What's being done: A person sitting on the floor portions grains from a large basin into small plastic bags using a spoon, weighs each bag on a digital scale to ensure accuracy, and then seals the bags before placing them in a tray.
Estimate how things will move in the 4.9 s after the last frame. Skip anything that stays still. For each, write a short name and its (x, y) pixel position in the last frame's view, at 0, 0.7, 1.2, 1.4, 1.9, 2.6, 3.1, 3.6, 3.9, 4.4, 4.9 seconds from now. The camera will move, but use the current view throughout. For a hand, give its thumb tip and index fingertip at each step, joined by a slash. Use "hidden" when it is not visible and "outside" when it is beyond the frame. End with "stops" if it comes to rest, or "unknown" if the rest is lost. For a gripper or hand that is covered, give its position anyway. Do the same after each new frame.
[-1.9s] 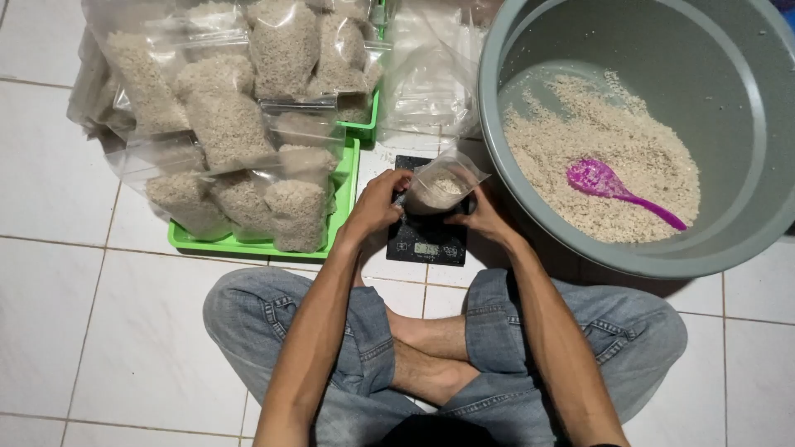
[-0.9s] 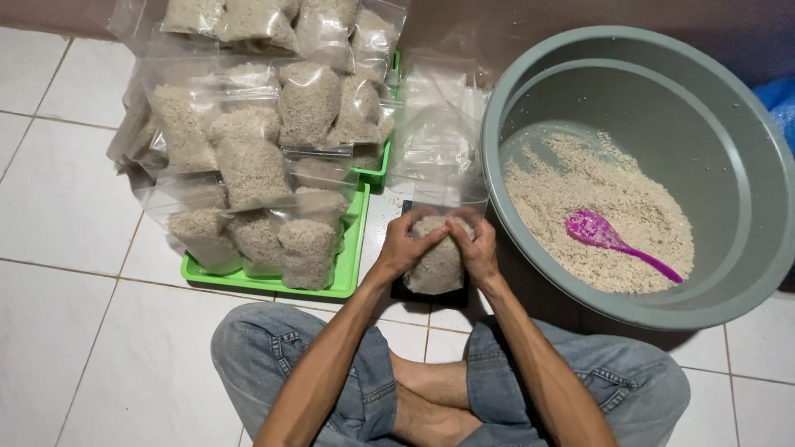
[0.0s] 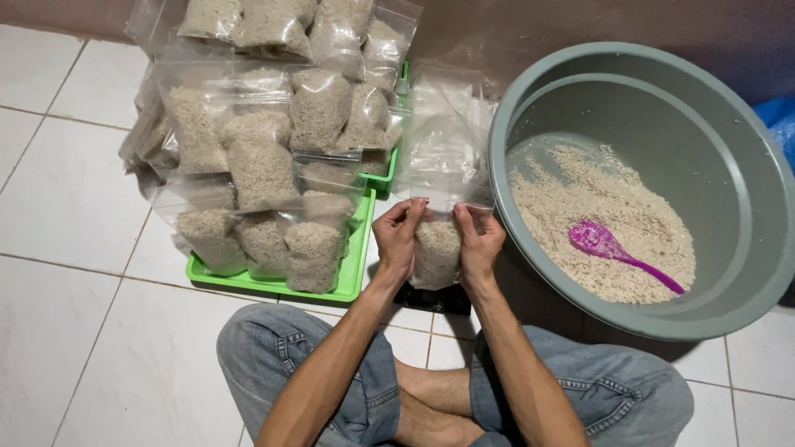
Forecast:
left hand: (425, 200)/(426, 206) (422, 201)/(420, 200) (415, 198)/(421, 198) (432, 199)/(434, 200) (431, 199)/(432, 200) (438, 214)/(436, 210) stops
right hand: (454, 204)/(456, 207) (447, 201)/(449, 205) (437, 211)/(446, 208) (448, 208)/(457, 207) (446, 210)/(456, 209) (441, 215)/(450, 213) (448, 215)/(458, 208) (447, 212)/(453, 212) (440, 216)/(447, 214) (449, 211)/(452, 212) (460, 207)/(463, 211)

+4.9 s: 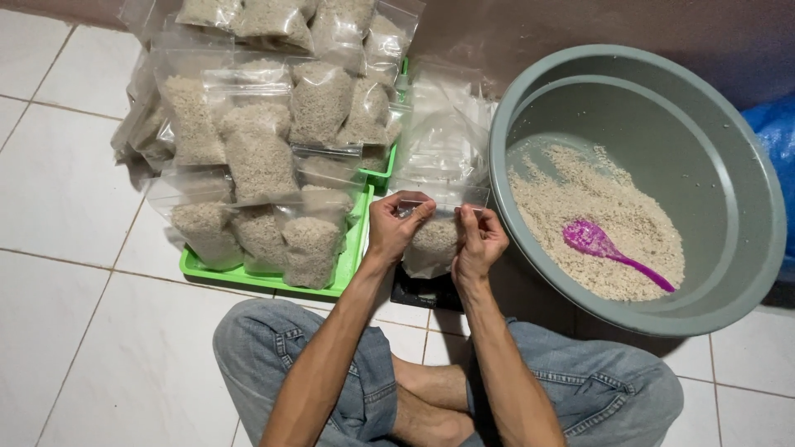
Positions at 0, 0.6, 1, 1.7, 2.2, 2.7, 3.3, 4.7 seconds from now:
clear zip bag filled with grains: (432, 242) (433, 242) (432, 240) (438, 230) (455, 222) (411, 190) outside hidden
left hand: (441, 207)/(434, 204) (439, 206)/(432, 204) (441, 211)/(433, 209) (420, 195)/(421, 199) (455, 260)/(429, 199) (428, 224)/(377, 175) (292, 7)/outside (431, 250)/(439, 245)
right hand: (463, 204)/(465, 208) (466, 205)/(468, 204) (439, 214)/(448, 211) (428, 255)/(450, 203) (448, 247)/(457, 232) (470, 230)/(448, 223) (459, 245)/(444, 240) (450, 239)/(445, 226)

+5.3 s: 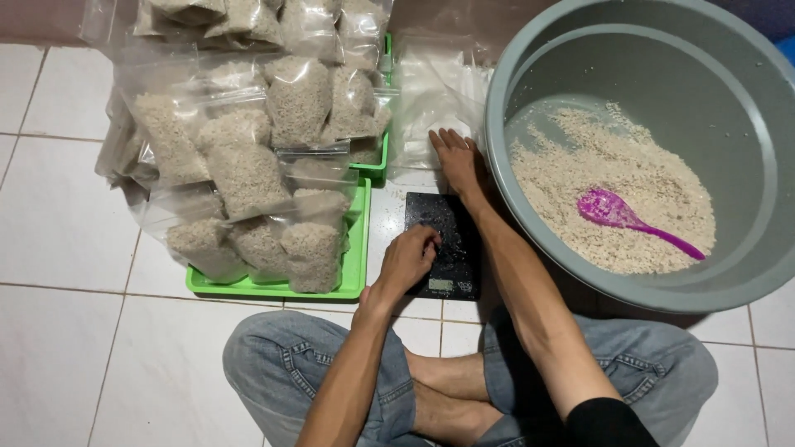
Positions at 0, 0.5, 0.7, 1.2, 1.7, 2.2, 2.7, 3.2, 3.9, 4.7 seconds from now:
clear zip bag: (435, 112) (442, 126) (438, 165) (448, 250) (453, 256) stops
left hand: (429, 248)/(437, 245) (429, 242)/(428, 216) (446, 247)/(408, 191) (473, 287)/(437, 204) (472, 298)/(454, 213) (477, 278)/(464, 231) (478, 290)/(457, 219) (469, 287)/(454, 216) (450, 262)/(448, 220) (456, 270)/(441, 210)
right hand: (442, 155)/(429, 134) (446, 166)/(441, 167) (452, 220)/(444, 209) (465, 261)/(466, 248) (468, 246)/(466, 232) (484, 252)/(475, 242) (494, 252)/(477, 233) (497, 253)/(482, 231) (493, 259)/(473, 236) (488, 262)/(470, 235)

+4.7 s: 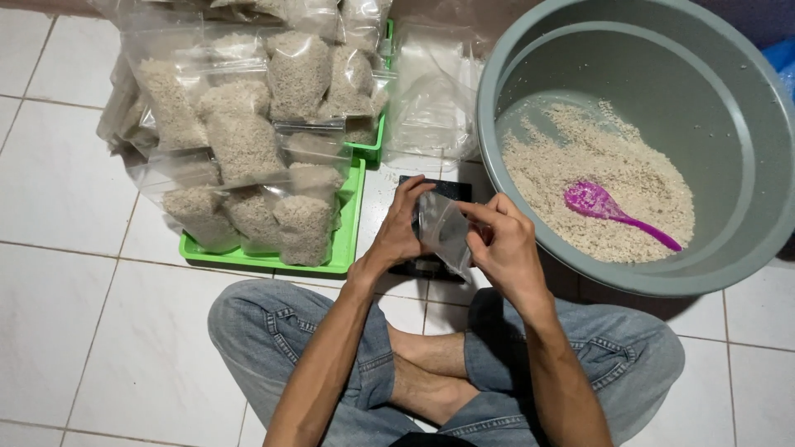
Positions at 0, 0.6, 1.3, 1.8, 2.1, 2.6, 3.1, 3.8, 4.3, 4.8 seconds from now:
clear zip bag: (443, 232) (442, 225) (440, 227) (443, 225) (437, 231) (444, 237) (434, 238) (439, 225) (433, 226) (416, 220)
left hand: (446, 245)/(434, 186) (434, 240)/(418, 185) (431, 242)/(425, 204) (411, 202)/(416, 207) (408, 185)/(421, 203) (417, 199)/(421, 210) (402, 187)/(409, 198) (403, 190)/(402, 204) (404, 188)/(404, 206) (384, 183)/(386, 196)
right hand: (475, 232)/(459, 205) (473, 228)/(461, 206) (467, 235)/(456, 208) (479, 233)/(468, 209) (467, 243)/(453, 213) (470, 245)/(456, 220) (467, 248)/(442, 235) (481, 229)/(457, 215) (466, 236)/(446, 214) (460, 208)/(445, 194)

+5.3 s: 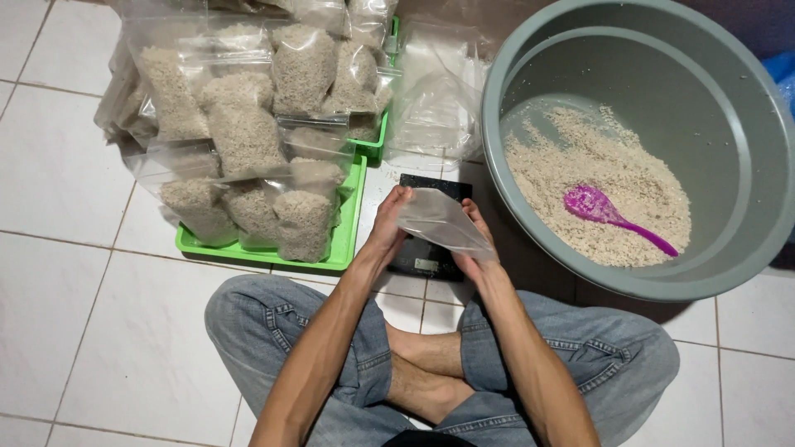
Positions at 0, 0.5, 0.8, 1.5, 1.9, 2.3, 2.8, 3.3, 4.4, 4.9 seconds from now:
clear zip bag: (443, 222) (460, 225) (443, 217) (444, 229) (444, 225) (446, 218) (606, 176) (605, 196) (603, 191) (590, 190)
magenta plastic spoon: (607, 214) (607, 214) (607, 214) (607, 214) (607, 214) (607, 214) (607, 214) (606, 220) (650, 228) (684, 182)
left hand: (408, 186)/(408, 200) (411, 191)/(417, 184) (463, 238)/(416, 172) (458, 261)/(451, 197) (460, 261)/(445, 188) (466, 242)/(450, 183) (631, 215)/(631, 113) (619, 234)/(628, 155) (605, 231)/(615, 148) (611, 219)/(599, 139)
right hand: (467, 209)/(465, 202) (473, 208)/(469, 203) (470, 208)/(470, 204) (429, 273)/(445, 189) (417, 266)/(434, 194) (418, 251)/(429, 192) (528, 218)/(549, 165) (631, 237)/(633, 236) (669, 237)/(655, 246) (723, 202)/(718, 220)

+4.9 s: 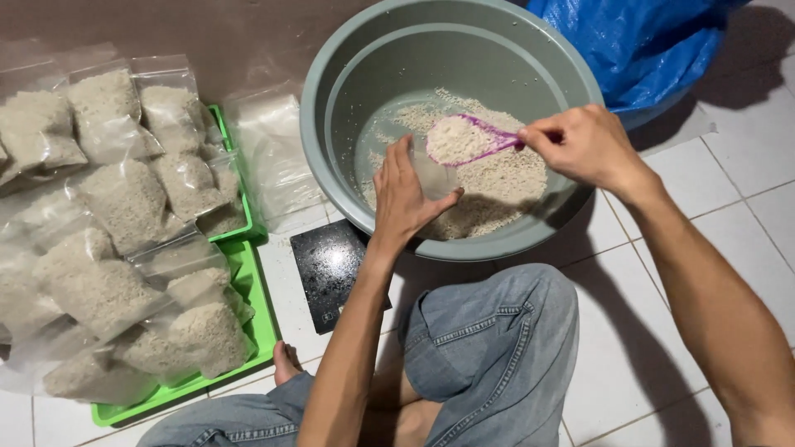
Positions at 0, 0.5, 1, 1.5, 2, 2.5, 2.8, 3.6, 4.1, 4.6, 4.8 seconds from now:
magenta plastic spoon: (487, 139) (480, 151) (533, 166) (509, 169) (468, 146) (488, 139) (550, 131) (506, 162) (464, 155) (509, 119) (544, 139)
right hand: (527, 139)/(536, 153) (513, 153)/(512, 146) (556, 169)/(566, 171) (536, 172)/(530, 177) (504, 154)/(500, 149) (521, 147)/(520, 139) (575, 130)/(576, 132) (536, 167)/(528, 167) (494, 158)/(491, 155) (538, 129)/(540, 123) (572, 134)/(571, 141)

